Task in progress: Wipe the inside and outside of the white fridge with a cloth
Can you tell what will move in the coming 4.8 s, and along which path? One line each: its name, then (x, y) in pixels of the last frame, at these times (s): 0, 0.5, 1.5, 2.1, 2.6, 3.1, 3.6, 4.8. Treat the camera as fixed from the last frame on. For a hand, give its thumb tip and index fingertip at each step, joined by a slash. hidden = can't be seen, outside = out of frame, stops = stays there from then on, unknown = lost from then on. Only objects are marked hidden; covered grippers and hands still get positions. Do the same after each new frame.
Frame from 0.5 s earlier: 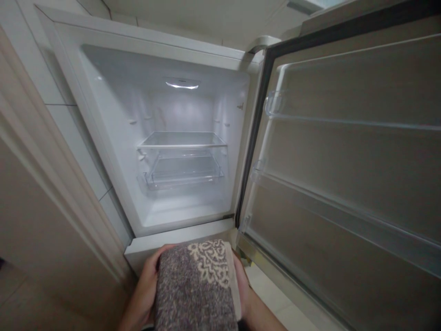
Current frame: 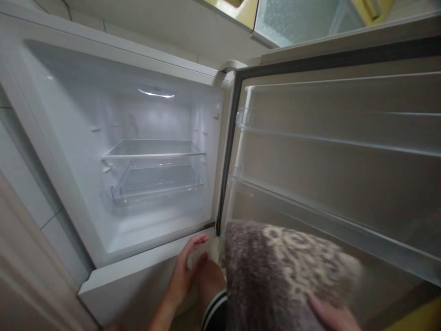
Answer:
brown patterned cloth: (283, 274) (273, 232) (257, 162) (258, 161) (272, 165) (381, 200) (291, 179) (221, 169)
left hand: (207, 252)/(208, 238) (256, 282)/(244, 264) (256, 274)/(245, 262) (255, 273)/(244, 262) (253, 272)/(245, 260) (252, 268)/(247, 260) (260, 266)/(253, 259) (257, 273)/(246, 262)

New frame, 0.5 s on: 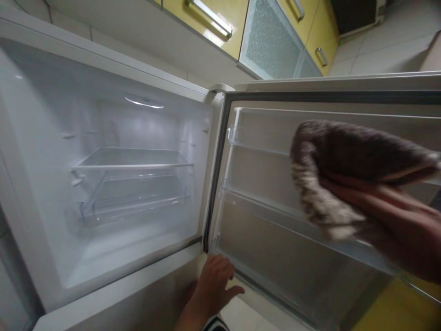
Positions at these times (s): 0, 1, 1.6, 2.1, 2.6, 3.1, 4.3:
brown patterned cloth: (260, 242) (244, 175) (245, 174) (258, 177) (342, 207) (274, 190) (211, 181)
left hand: (245, 298)/(232, 280) (245, 289)/(234, 277) (243, 288)/(233, 277) (242, 287)/(234, 275) (240, 283)/(236, 275) (248, 280)/(241, 273) (245, 288)/(235, 277)

